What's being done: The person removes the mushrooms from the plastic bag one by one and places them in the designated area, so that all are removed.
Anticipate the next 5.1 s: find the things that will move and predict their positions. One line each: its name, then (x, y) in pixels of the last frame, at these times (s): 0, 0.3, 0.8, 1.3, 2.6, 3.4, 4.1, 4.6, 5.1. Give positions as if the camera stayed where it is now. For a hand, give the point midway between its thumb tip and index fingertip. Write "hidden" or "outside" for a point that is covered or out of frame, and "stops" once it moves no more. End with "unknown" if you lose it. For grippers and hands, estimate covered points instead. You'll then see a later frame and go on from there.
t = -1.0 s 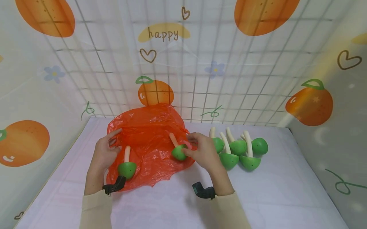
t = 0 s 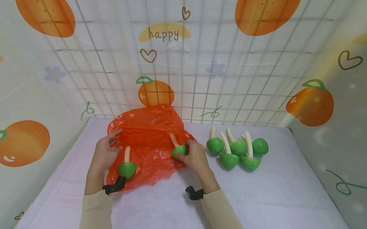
green toy mushroom with white stem: (179, 149) (179, 149) (177, 150) (176, 149) (189, 151) (215, 157) (217, 167) (216, 170) (217, 170)
right hand: (192, 148) (191, 149) (190, 149) (190, 147) (202, 148) (228, 153) (230, 163) stops

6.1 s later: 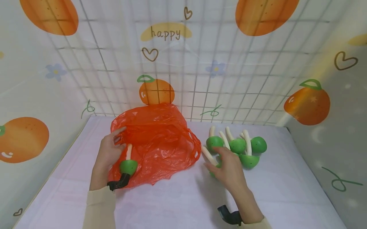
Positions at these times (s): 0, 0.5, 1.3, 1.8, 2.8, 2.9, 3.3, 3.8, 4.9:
green toy mushroom with white stem: (128, 164) (128, 164) (128, 164) (128, 164) (128, 164) (128, 164) (130, 164) (141, 160) (172, 145)
right hand: (220, 154) (196, 153) (164, 156) (154, 161) (142, 165) (141, 165) (145, 165) (155, 161) (188, 148)

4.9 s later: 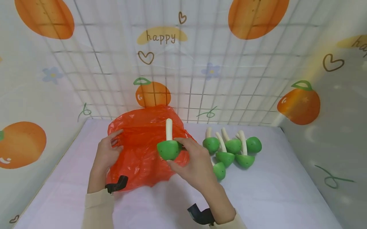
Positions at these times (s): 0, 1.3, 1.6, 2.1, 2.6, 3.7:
green toy mushroom with white stem: (169, 146) (256, 153) (260, 162) (257, 168) (252, 173) (254, 174)
right hand: (184, 149) (266, 156) (271, 163) (267, 169) (262, 173) (264, 172)

